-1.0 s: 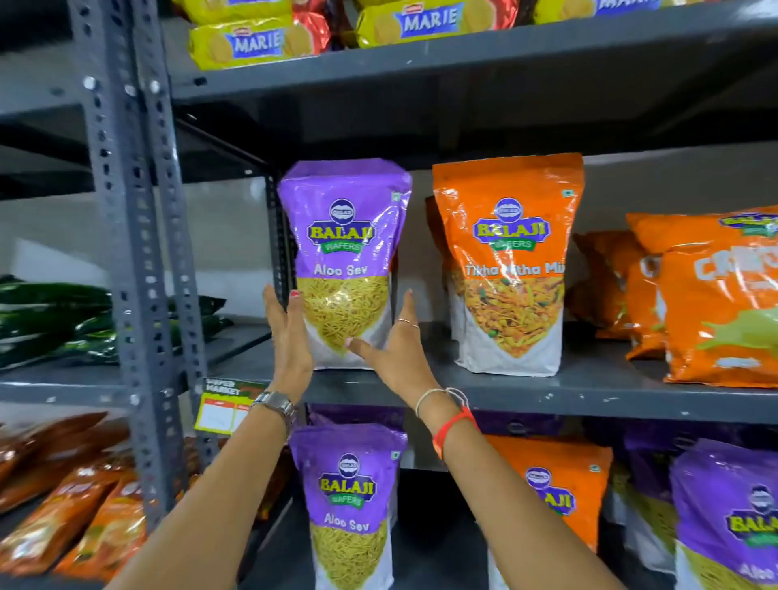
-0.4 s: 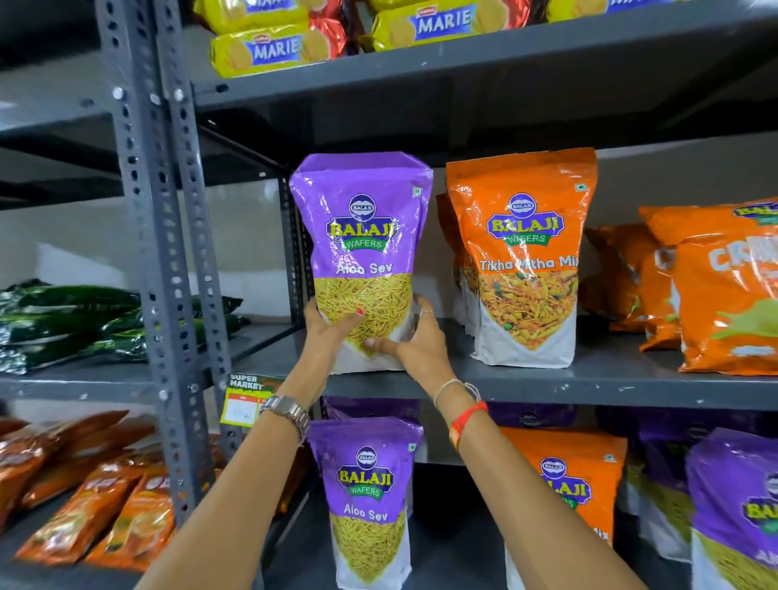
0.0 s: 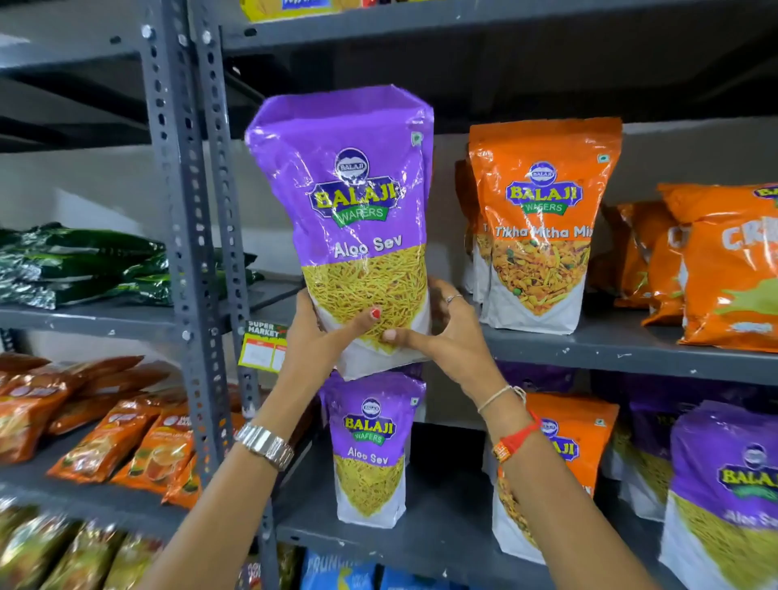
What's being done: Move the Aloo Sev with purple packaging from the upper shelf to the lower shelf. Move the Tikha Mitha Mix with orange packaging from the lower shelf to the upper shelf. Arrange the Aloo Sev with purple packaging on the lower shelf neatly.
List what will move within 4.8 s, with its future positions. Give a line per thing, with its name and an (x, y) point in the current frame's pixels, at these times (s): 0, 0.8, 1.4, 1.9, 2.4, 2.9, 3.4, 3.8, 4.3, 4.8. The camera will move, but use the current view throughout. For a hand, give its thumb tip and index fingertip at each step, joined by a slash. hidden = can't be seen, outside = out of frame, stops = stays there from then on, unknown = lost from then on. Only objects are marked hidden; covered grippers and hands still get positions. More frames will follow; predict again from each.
purple Balaji Aloo Sev pouch: (355, 234) (416, 465) (443, 447) stops
orange Balaji Tikha Mitha Mix pouch: (562, 465) (562, 465) (562, 465) (562, 465) (551, 471) (529, 446) (438, 246) (382, 207) (374, 224) (376, 240)
left hand: (379, 317)/(342, 290) (438, 553)/(378, 530) (460, 511)/(414, 491) (516, 515)/(497, 482) (529, 528)/(510, 498) (494, 512)/(481, 481) (407, 314)/(409, 299) (365, 246)/(357, 250) (355, 263)/(339, 264) (376, 405)/(371, 396)
right hand: (379, 335)/(409, 286) (428, 572)/(439, 500) (454, 518)/(467, 474) (530, 517)/(589, 502) (545, 546)/(575, 519) (525, 542)/(561, 507) (442, 344)/(475, 313) (383, 278)/(411, 256) (375, 287)/(405, 267) (463, 432)/(481, 417)

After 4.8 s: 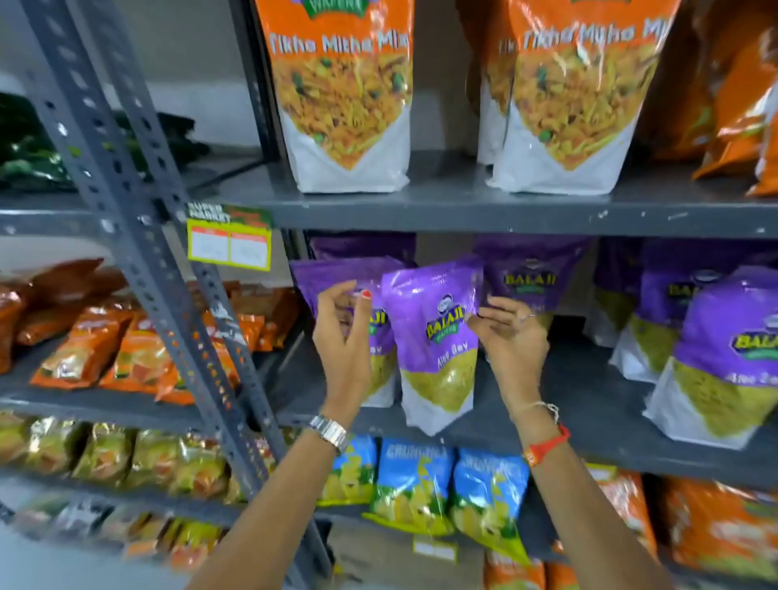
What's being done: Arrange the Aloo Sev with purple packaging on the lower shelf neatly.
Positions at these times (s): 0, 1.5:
purple Balaji Aloo Sev pouch: (436, 343) (537, 331)
left hand: (362, 295)/(356, 285) (501, 355)/(503, 360)
right hand: (464, 316)/(485, 299) (524, 366)/(551, 366)

